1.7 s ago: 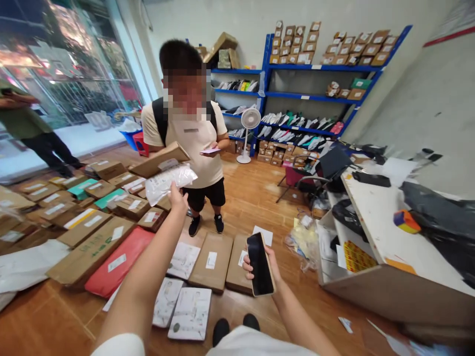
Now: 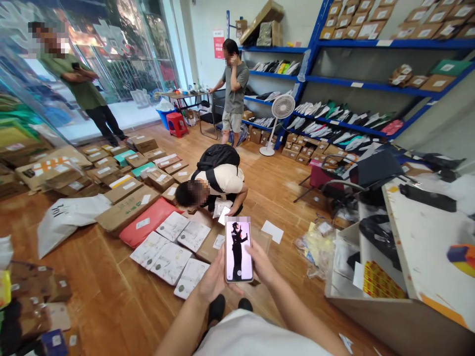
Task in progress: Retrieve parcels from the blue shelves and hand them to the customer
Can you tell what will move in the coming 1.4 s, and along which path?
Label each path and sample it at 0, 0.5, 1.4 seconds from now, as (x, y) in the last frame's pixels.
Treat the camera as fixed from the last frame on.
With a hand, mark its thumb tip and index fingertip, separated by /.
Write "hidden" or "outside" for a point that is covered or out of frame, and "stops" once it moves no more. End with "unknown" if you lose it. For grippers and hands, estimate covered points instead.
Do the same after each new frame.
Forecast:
smartphone in a light case: (238, 249) (245, 256) (239, 261)
left hand: (224, 249)/(232, 237) (229, 258)/(231, 241) (223, 261)/(226, 243)
right hand: (244, 247)/(239, 238) (250, 252)/(246, 236) (258, 251)/(243, 239)

